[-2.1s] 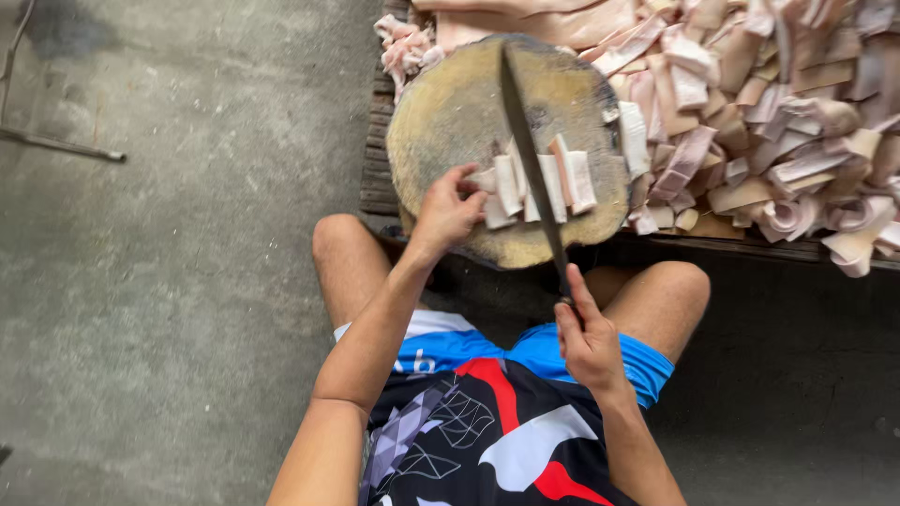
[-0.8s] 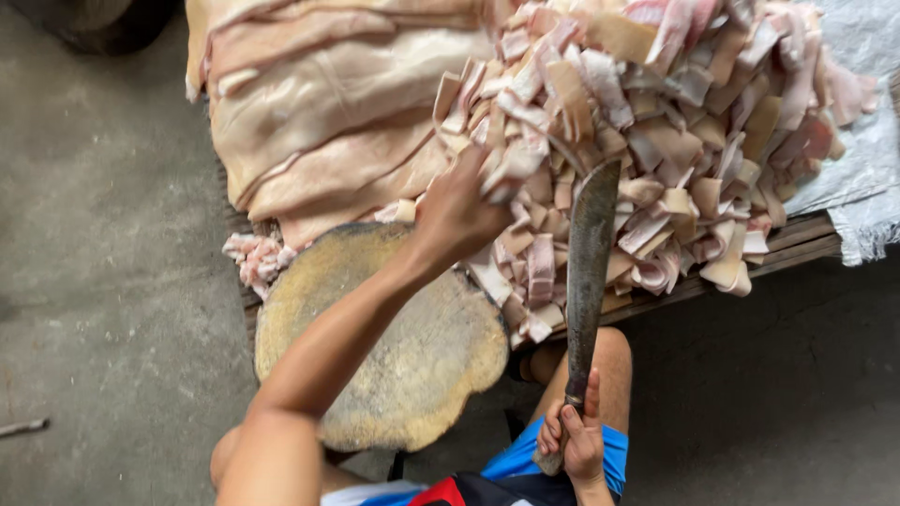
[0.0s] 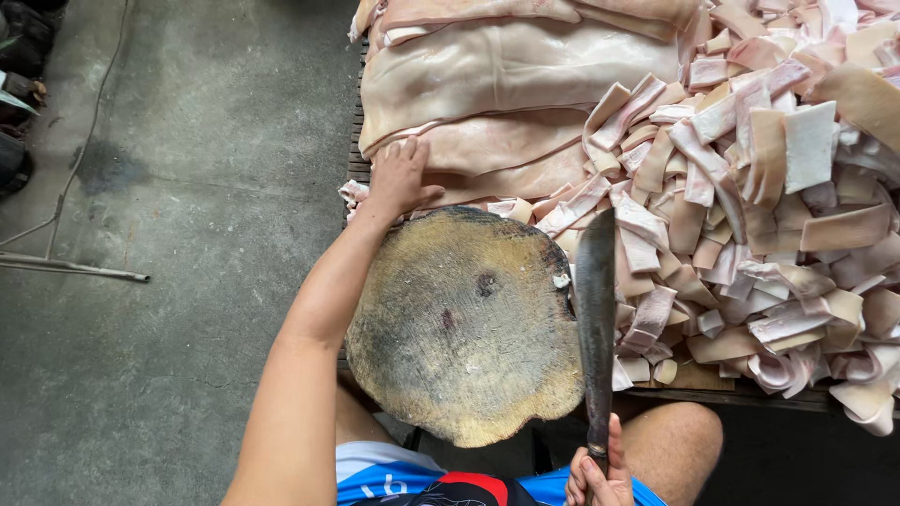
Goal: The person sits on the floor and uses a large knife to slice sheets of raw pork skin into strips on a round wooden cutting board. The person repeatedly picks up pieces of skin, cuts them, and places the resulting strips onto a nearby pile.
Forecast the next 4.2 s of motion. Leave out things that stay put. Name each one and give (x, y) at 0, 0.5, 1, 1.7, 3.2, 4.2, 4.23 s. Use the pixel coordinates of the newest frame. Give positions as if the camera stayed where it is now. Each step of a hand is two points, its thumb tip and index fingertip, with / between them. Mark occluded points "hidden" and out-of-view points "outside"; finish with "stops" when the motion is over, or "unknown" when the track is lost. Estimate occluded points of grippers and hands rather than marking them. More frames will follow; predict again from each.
large knife: (598, 344) (583, 346) (581, 359) (604, 344) (505, 320) (528, 354) (528, 352)
long sheet of pork skin: (506, 179) (496, 183) (497, 178) (559, 190) (487, 312) stops
left hand: (443, 188)/(426, 135) (450, 190)/(431, 181) (445, 183)/(443, 168) (518, 183)/(544, 151) (365, 330)/(370, 324) (350, 341)/(355, 325) (350, 341)/(354, 324)
right hand: (586, 463)/(614, 418) (578, 455)/(603, 410) (581, 465)/(605, 417) (592, 449)/(623, 403) (522, 427)/(533, 387) (539, 439)/(552, 395) (535, 438)/(549, 394)

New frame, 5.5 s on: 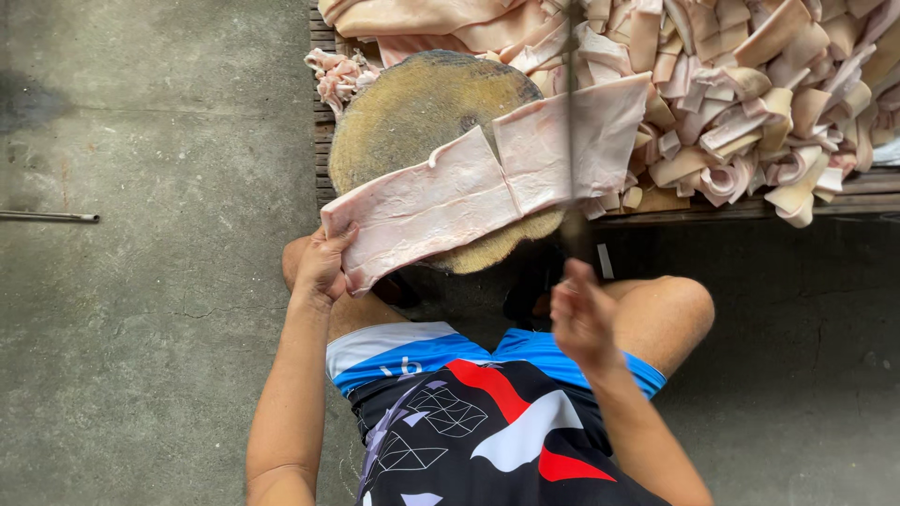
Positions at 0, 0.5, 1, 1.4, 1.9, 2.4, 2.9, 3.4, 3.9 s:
large knife: (572, 155) (509, 171) (728, 176) (495, 174) (504, 174) (505, 190) (473, 175) (767, 285) (504, 204)
long sheet of pork skin: (478, 186) (480, 190) (434, 206) (429, 203) (420, 205) (424, 210) (419, 204) (423, 200) (380, 200)
left hand: (355, 225)/(354, 209) (362, 225)/(364, 213) (364, 227)/(363, 211) (364, 224)/(364, 209) (362, 224)/(358, 200) (362, 220)/(360, 198) (370, 219)/(369, 203) (371, 219)/(369, 200) (320, 206)/(339, 174)
right hand: (555, 292)/(575, 262) (530, 286)/(537, 248) (610, 327)/(644, 281) (532, 276)/(534, 241) (538, 288)/(541, 243) (528, 290)/(532, 253) (509, 285)/(511, 248) (624, 341)/(583, 323) (548, 304)/(546, 265)

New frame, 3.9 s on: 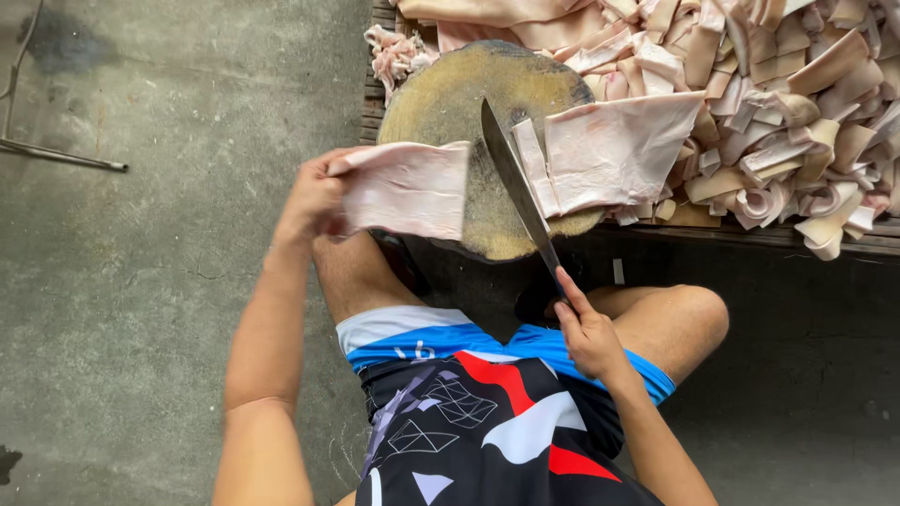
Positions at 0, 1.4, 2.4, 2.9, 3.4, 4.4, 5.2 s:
large knife: (526, 208) (549, 187) (515, 221) (513, 174) (797, 307) (510, 175) (553, 176)
long sheet of pork skin: (404, 190) (436, 209) (411, 206) (463, 209) (465, 203) stops
left hand: (345, 189)/(366, 160) (400, 179)/(414, 162) (374, 182)/(383, 163) (415, 205)/(418, 188) (415, 205)/(412, 189) (426, 185)/(422, 170) (435, 187)/(432, 173)
right hand: (559, 310)/(561, 272) (565, 304)/(576, 264) (560, 303)/(559, 271) (534, 290)/(544, 257) (595, 320)/(627, 291) (527, 278)/(533, 241) (560, 272)/(573, 237)

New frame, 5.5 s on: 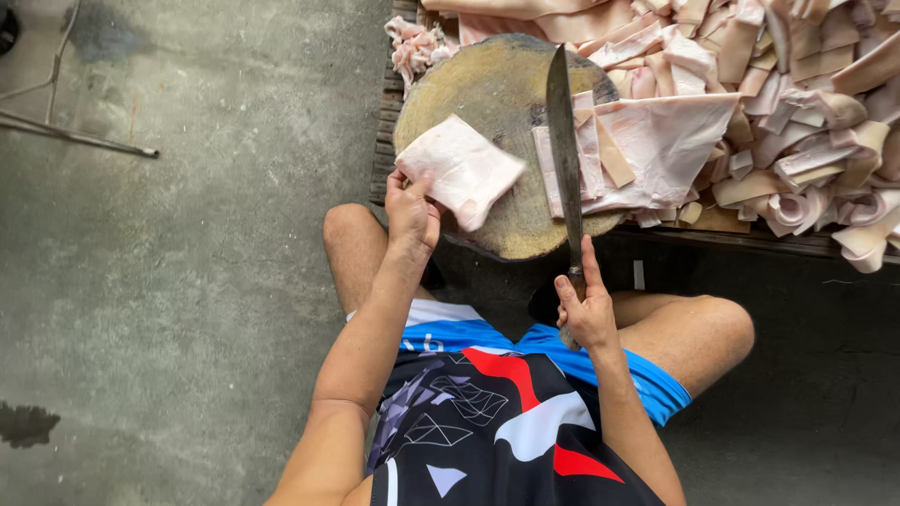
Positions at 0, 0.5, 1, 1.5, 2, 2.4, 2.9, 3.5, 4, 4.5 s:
large knife: (570, 190) (537, 178) (610, 146) (504, 163) (563, 123) (515, 164) (582, 141) (538, 170) (501, 159) hidden
long sheet of pork skin: (460, 170) (480, 194) (486, 186) (484, 172) (497, 168) (489, 171) (487, 182) (478, 184) (491, 181) (494, 176)
left hand: (433, 174)/(420, 161) (451, 196)/(445, 193) (452, 199)/(452, 199) (457, 189)/(455, 189) (461, 167)/(453, 157) (458, 173)/(455, 166) (449, 177)/(449, 172) (446, 162)/(449, 161) (464, 171)/(464, 168) (463, 171)/(461, 171)
right hand: (558, 281)/(587, 237) (553, 290)/(564, 251) (599, 311)/(615, 266) (526, 271)/(523, 238) (578, 279)/(596, 226) (533, 275)/(541, 237) (587, 298)/(616, 245) (557, 271)/(569, 233) (517, 265)/(526, 226) (530, 273)/(534, 242)

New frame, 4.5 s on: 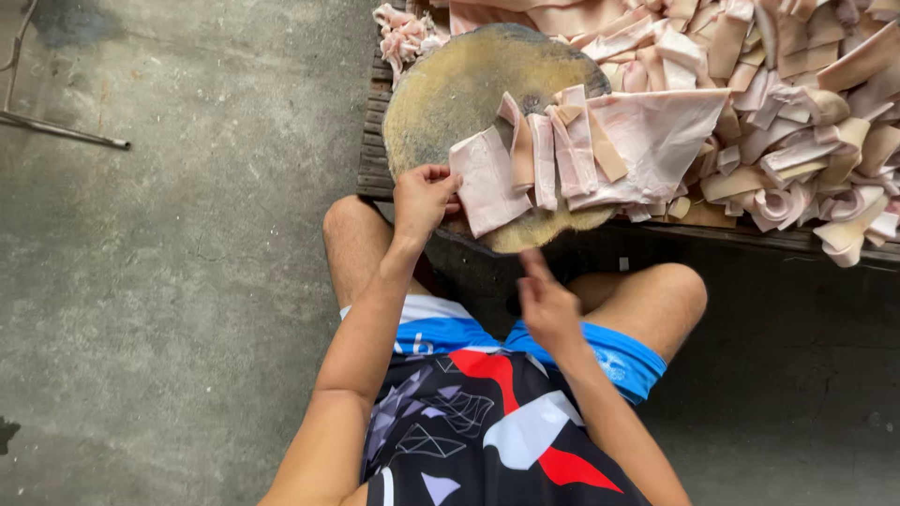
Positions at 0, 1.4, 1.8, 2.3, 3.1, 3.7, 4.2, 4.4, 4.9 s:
large knife: hidden (497, 192) (501, 214) (698, 218) (656, 202) (835, 136) (696, 168) (575, 178) (565, 185)
long sheet of pork skin: (488, 181) (476, 189) (467, 187) hidden hidden hidden hidden hidden hidden
bunch of pork skin strips: (558, 152) (558, 152) (558, 152) (558, 152) (579, 177) outside hidden hidden hidden
left hand: (458, 176)/(456, 175) (476, 173)/(452, 145) (464, 164)/(454, 159) (556, 245)/(636, 182) (545, 196)/(555, 186) outside (496, 177)/(498, 149) (500, 179)/(500, 168) (783, 108)/(813, 75)
right hand: (523, 278)/(528, 247) (521, 274)/(526, 239) (529, 315)/(538, 274) (655, 314)/(654, 271) (628, 296)/(634, 252) (756, 226)/(773, 191) (653, 280)/(665, 242) (572, 278)/(570, 266) (565, 258)/(563, 269)

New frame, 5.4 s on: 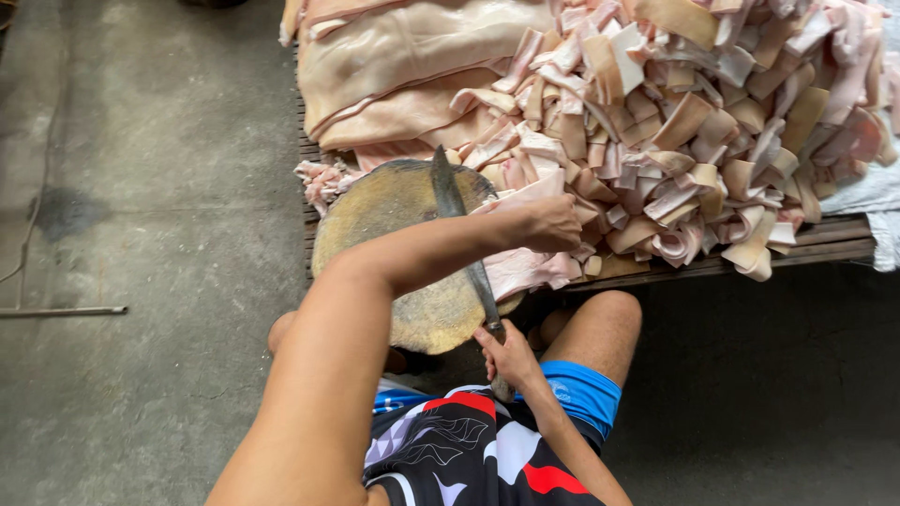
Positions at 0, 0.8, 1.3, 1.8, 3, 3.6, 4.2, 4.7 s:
large knife: (474, 267) (471, 265) (470, 257) (477, 256) (461, 258) (455, 285) (462, 250) (421, 248)
wide squarish piece of pork skin: (527, 253) (523, 241) (514, 239) (411, 268) (400, 274) (383, 273) (406, 277) (407, 264)
left hand: (562, 245)/(548, 237) (568, 236)/(577, 227) (549, 202)/(534, 199) (359, 286)/(360, 250) (354, 273)/(356, 263) (351, 255)/(354, 246) (369, 269)/(367, 251) (372, 257)/(370, 245)
right hand: (477, 331)/(483, 336) (472, 316)/(479, 327) (477, 312)/(482, 322) (484, 312)/(486, 322) (451, 359)/(450, 334) (494, 380)/(492, 339) (502, 331)/(503, 293) (449, 337)/(449, 297)

